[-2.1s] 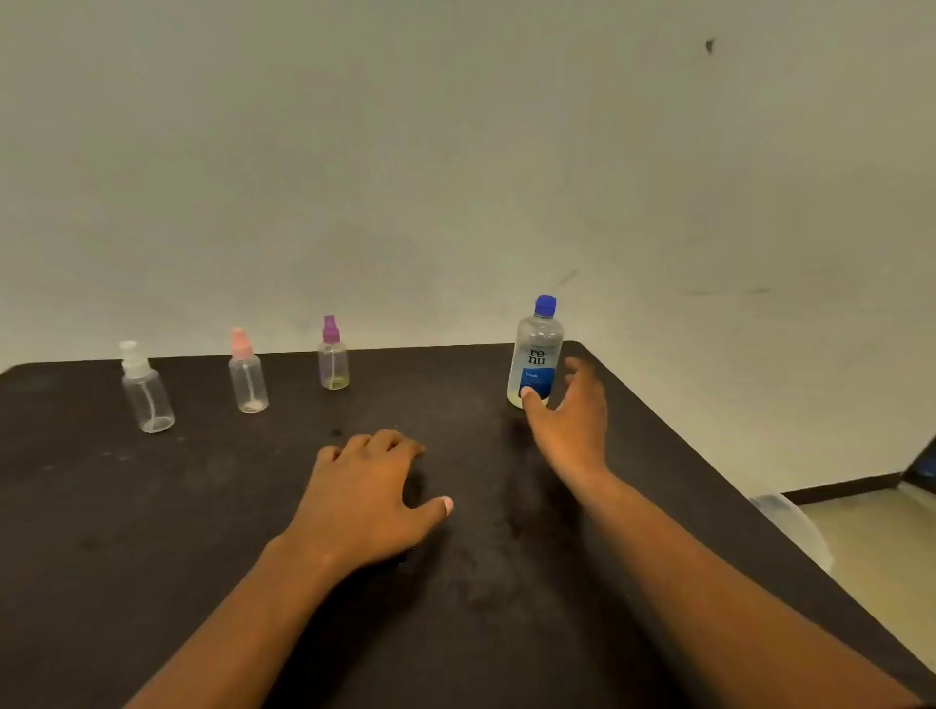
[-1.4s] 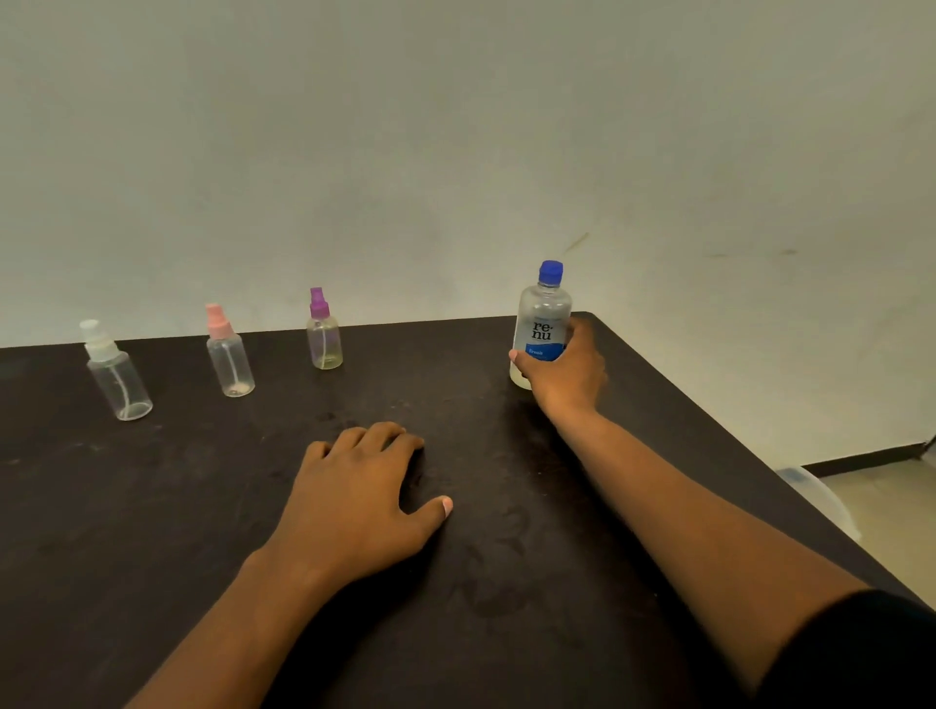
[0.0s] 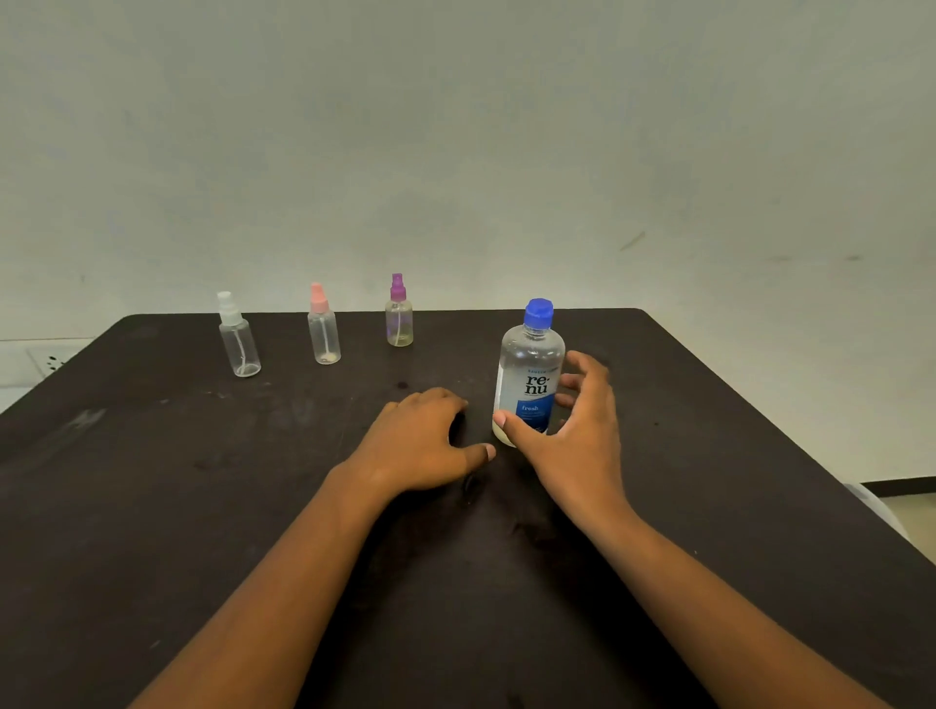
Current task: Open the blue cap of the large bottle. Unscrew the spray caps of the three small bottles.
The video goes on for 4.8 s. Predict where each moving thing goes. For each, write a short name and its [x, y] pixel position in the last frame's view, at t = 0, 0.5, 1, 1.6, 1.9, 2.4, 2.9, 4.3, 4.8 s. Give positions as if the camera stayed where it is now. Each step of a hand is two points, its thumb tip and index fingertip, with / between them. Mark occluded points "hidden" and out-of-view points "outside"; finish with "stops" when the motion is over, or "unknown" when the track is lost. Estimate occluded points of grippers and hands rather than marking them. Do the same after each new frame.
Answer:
large clear Renu bottle: [528, 383] [526, 385] [519, 386] [515, 394] [515, 395] [515, 397] [517, 393] [523, 386] [523, 386]
blue bottle cap: [538, 313] [541, 312] [530, 315] [527, 321] [526, 321] [527, 320] [573, 315] hidden [572, 428]
left hand: [490, 446]/[465, 397] [519, 401]/[489, 341] [532, 401]/[507, 362] [536, 409]/[504, 368] [535, 408]/[509, 372] [534, 408]/[506, 368] [529, 431]/[499, 364] [376, 338]/[378, 329] [342, 322]/[308, 313]
right hand: [499, 412]/[570, 350] [523, 308]/[551, 278] [513, 321]/[533, 301] [501, 318]/[527, 308] [517, 325]/[519, 308] [507, 330]/[532, 304] [570, 327]/[568, 303] [411, 295]/[417, 276] [393, 305]/[424, 301]

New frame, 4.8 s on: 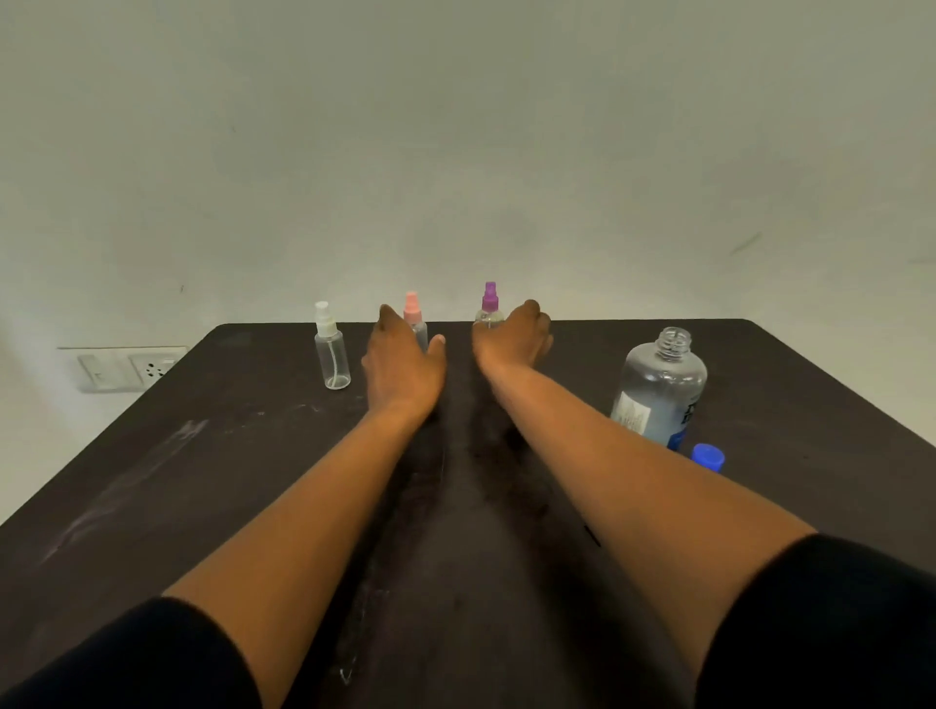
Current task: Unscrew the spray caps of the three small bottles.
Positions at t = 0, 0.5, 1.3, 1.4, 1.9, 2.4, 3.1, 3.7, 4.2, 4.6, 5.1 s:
small purple-tinted clear bottle: [488, 325] [479, 327] [490, 440] [489, 440] [491, 440] [491, 440] [491, 440] [491, 440] [490, 445] [511, 457] [508, 446]
purple spray cap: [490, 297] [482, 299] [493, 394] [492, 394] [494, 396] [494, 396] [494, 396] [494, 396] [499, 398] [521, 401] [514, 396]
small clear bottle with pinkish base: [418, 336] [412, 338] [404, 427] [399, 428] [403, 444] stops
pink spray cap: [412, 307] [408, 309] [400, 378] [394, 382] stops
small clear bottle: [332, 361] [332, 361] [332, 361] [332, 361] [332, 361] [335, 361] [326, 440] [324, 451] [323, 464] stops
white spray cap: [325, 319] [325, 319] [325, 319] [325, 319] [325, 319] [330, 320] [315, 386] [313, 396] [310, 408] stops
left hand: [438, 335]/[402, 326] [424, 335]/[400, 336] [423, 414]/[395, 393] [423, 421]/[390, 395] [320, 339]/[302, 338] [356, 351]/[327, 347] [347, 430]/[320, 418] [404, 431]/[384, 359] [503, 435]/[494, 403] [516, 450]/[517, 416] [499, 446]/[513, 414]
right hand: [487, 317]/[517, 313] [467, 335]/[490, 317] [468, 446]/[488, 406] [468, 448]/[490, 407] [461, 439]/[511, 370] [476, 428]/[533, 348] [476, 439]/[518, 365] [505, 415]/[527, 361] [503, 411]/[504, 369] [504, 411]/[522, 385] [489, 406]/[538, 362]

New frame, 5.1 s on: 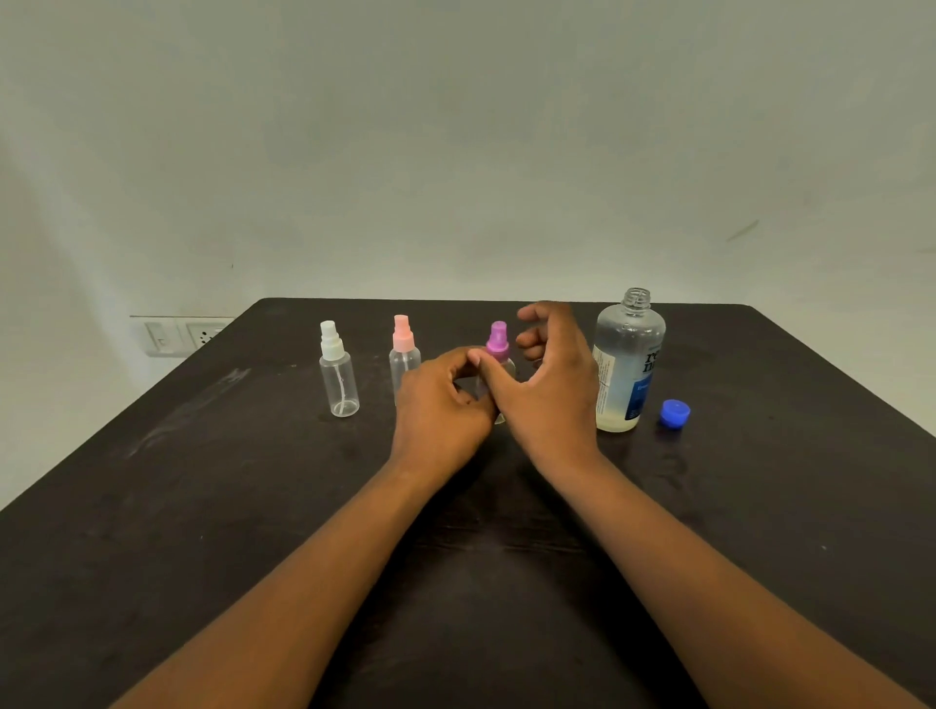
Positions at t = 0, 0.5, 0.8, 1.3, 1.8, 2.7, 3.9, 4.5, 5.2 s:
purple spray cap: [497, 341] [497, 343] [501, 346] [498, 336] [499, 343] [500, 344] [512, 418] [503, 419] [500, 427]
left hand: [488, 388]/[499, 360] [484, 393]/[499, 361] [494, 392]/[504, 365] [493, 378]/[497, 350] [482, 393]/[495, 360] [495, 392]/[501, 358] [488, 389]/[459, 334] [411, 338]/[365, 291] [422, 352]/[398, 337]
right hand: [475, 347]/[518, 312] [480, 353]/[508, 321] [479, 361]/[505, 319] [499, 359]/[504, 310] [477, 350]/[503, 318] [480, 358]/[497, 317] [506, 424]/[510, 415] [474, 426]/[509, 393] [488, 347]/[510, 308]

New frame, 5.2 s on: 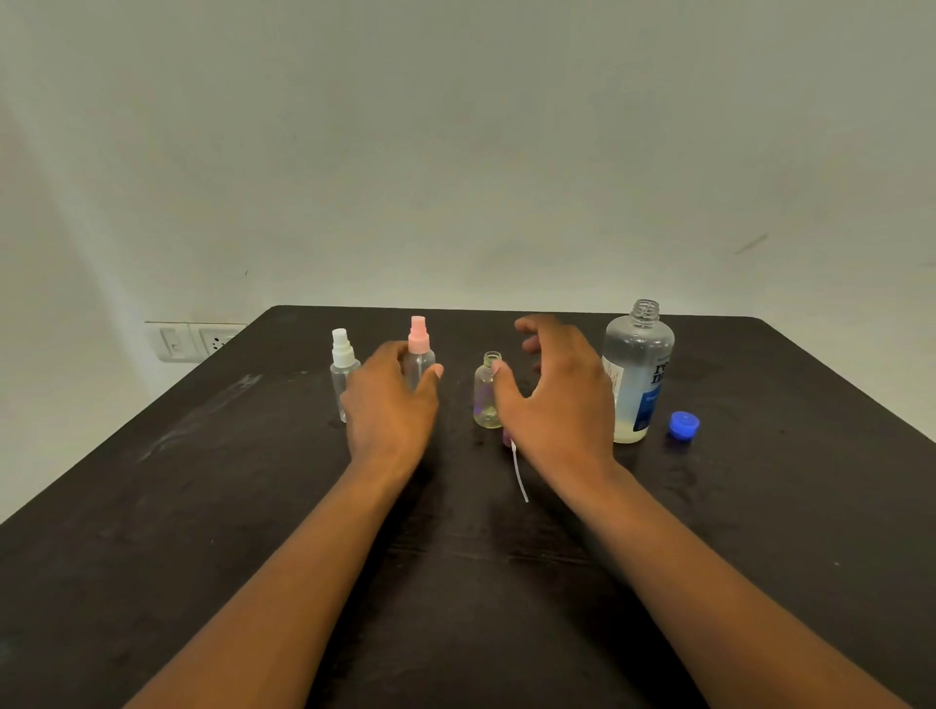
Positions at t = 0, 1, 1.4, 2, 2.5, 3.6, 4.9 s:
small clear bottle with pinkish base: [420, 376] [457, 368] [458, 366] [461, 369] [440, 374] [434, 379] [432, 383]
pink spray cap: [418, 335] [500, 347] [507, 349] [508, 332] [542, 301] [415, 434] [311, 440]
left hand: [432, 360]/[408, 346] [475, 367]/[474, 329] [480, 369]/[478, 331] [483, 377]/[468, 340] [457, 365]/[440, 338] [451, 377]/[435, 353] [362, 365]/[351, 356]
right hand: [497, 356]/[519, 318] [486, 357]/[487, 336] [486, 357]/[497, 335] [506, 350]/[502, 310] [534, 312]/[574, 277] [412, 433]/[442, 414] [393, 441]/[417, 418]

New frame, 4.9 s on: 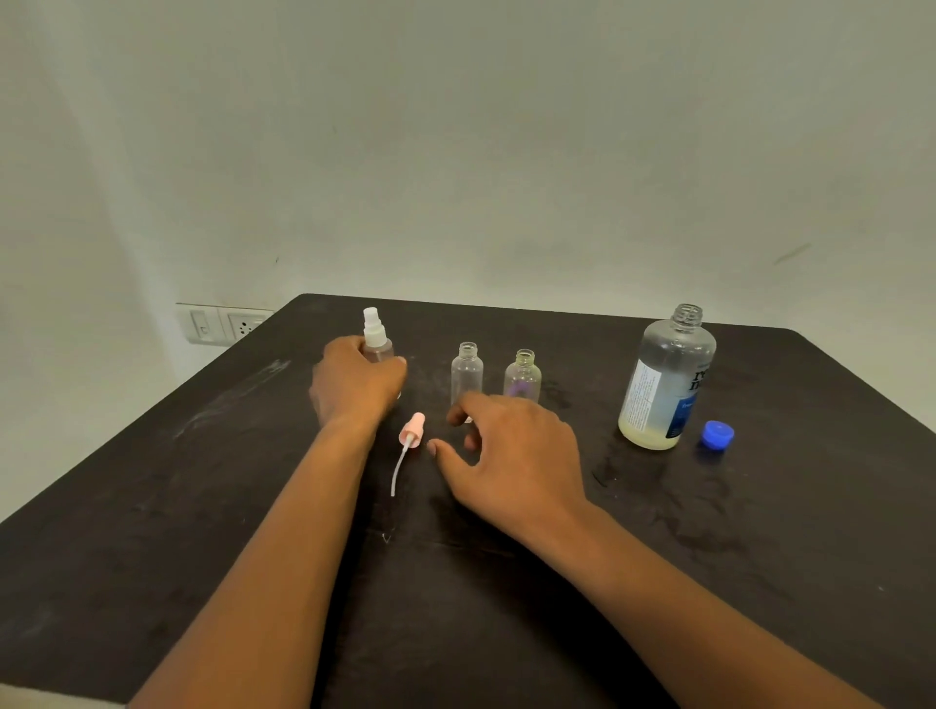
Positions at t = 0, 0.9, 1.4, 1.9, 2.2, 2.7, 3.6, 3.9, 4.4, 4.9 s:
small clear bottle: [382, 365] [499, 378] [500, 376] [491, 372] [481, 372] [502, 385] [467, 366] [466, 373] [463, 370] [470, 365]
white spray cap: [373, 327] [550, 337] [564, 339] [550, 349] [536, 352] [556, 371] [506, 354] [512, 354] [512, 350] [525, 354]
left hand: [393, 356]/[382, 347] [534, 372]/[522, 352] [529, 371]/[516, 367] [517, 378]/[538, 341] [495, 367]/[494, 374] [511, 373]/[492, 395] [503, 363]/[484, 377] [504, 368]/[486, 385] [499, 366]/[484, 378] [502, 364]/[493, 370]
right hand: [426, 433]/[450, 412] [519, 320]/[542, 317] [527, 320]/[558, 349] [516, 328]/[535, 344] [511, 335]/[516, 344] [525, 326]/[537, 395] [491, 372]/[489, 352] [477, 358]/[505, 344] [477, 352]/[506, 335] [489, 346]/[510, 335]

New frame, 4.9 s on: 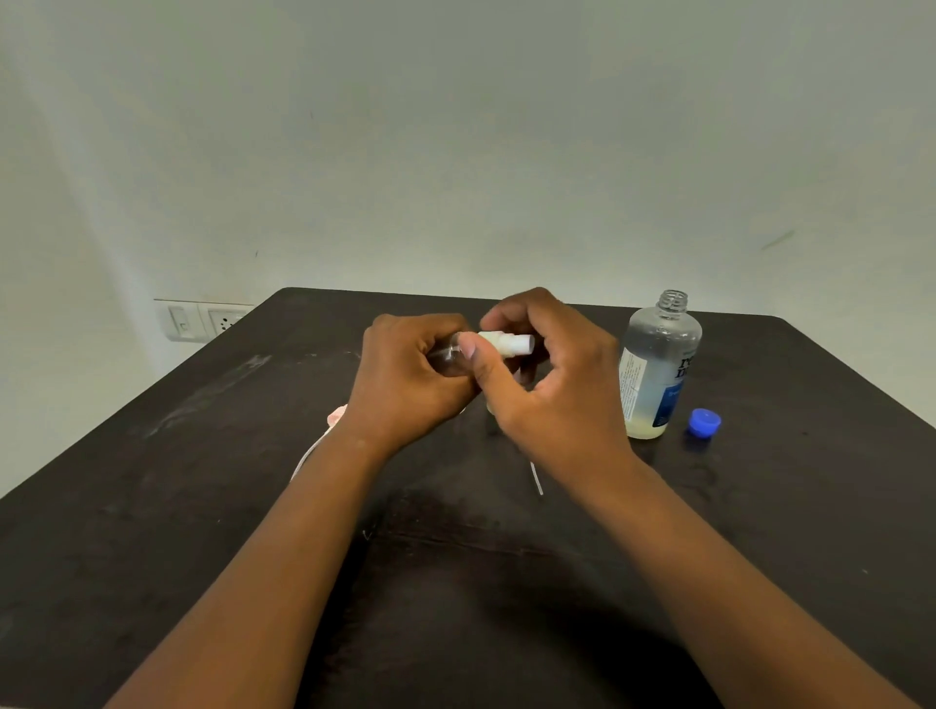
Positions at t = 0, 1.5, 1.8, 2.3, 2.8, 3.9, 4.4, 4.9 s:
pink spray cap: [336, 417] [336, 417] [334, 413] [360, 425] [379, 425] hidden [465, 432] [459, 432]
small clear bottle: [448, 355] [391, 371] stops
white spray cap: [506, 344] [445, 413] [455, 416] [463, 430] [461, 431] [424, 409] [401, 424] [397, 424]
left hand: [485, 355]/[475, 361] [425, 368]/[378, 344] [365, 403]/[329, 395] [385, 449]/[366, 441] [412, 441]/[387, 430] [431, 359]/[412, 422] [416, 412]/[390, 430] [419, 417]/[383, 425]
right hand: [469, 335]/[491, 324] [413, 419]/[449, 400] [427, 417]/[458, 406] [433, 431]/[463, 418] [431, 428]/[462, 410] [432, 418]/[438, 411] [464, 425]/[477, 418] [455, 427]/[465, 405]

